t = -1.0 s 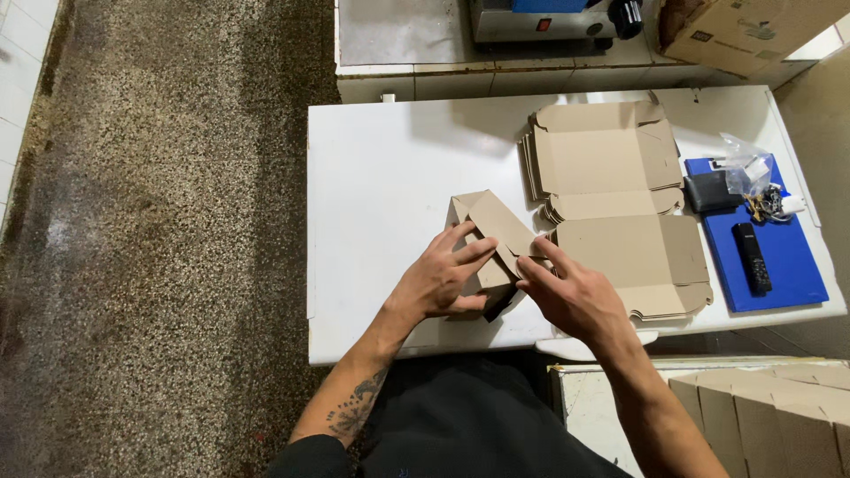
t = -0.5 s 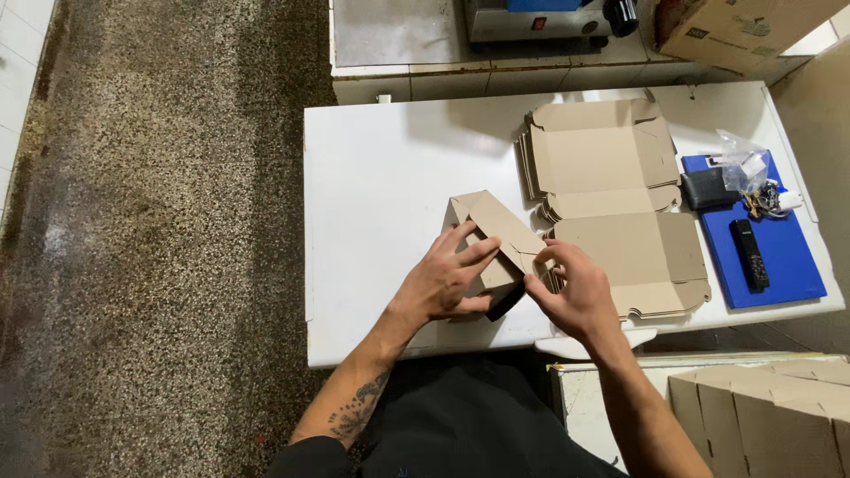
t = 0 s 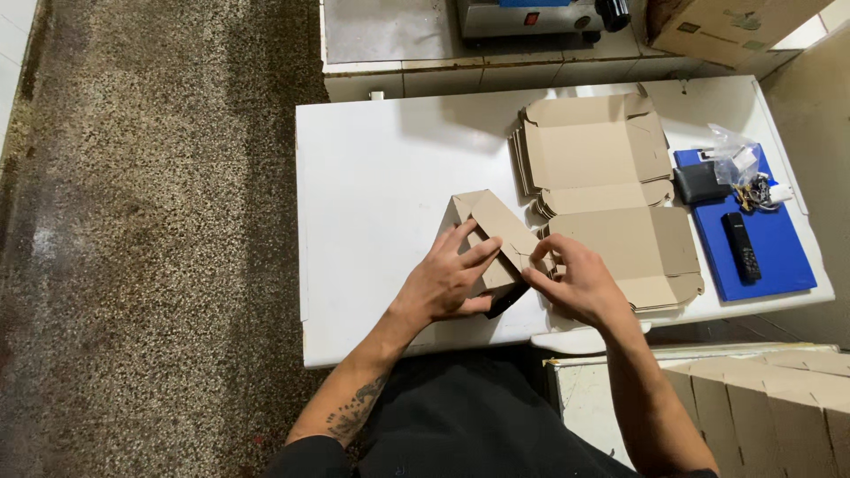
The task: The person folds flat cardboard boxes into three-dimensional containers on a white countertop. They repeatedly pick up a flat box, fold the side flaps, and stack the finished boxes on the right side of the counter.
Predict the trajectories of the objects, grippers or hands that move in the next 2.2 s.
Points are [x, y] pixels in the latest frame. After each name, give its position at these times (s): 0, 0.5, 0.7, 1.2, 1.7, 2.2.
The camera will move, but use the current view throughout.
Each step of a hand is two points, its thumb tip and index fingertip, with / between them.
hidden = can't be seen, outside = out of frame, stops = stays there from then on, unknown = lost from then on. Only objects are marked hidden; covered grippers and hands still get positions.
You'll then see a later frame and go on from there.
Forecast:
folded brown cardboard box: [491, 247] [491, 248] [492, 247] [470, 244] [462, 225] [463, 201]
left hand: [492, 296]/[496, 248] [494, 298]/[498, 250] [492, 297]/[499, 246] [479, 278]/[452, 232] [458, 257]/[418, 206] [453, 241]/[440, 206]
right hand: [525, 274]/[536, 256] [522, 267]/[541, 258] [521, 278]/[540, 254] [490, 274]/[520, 224] [479, 266]/[501, 219] [479, 247]/[503, 211]

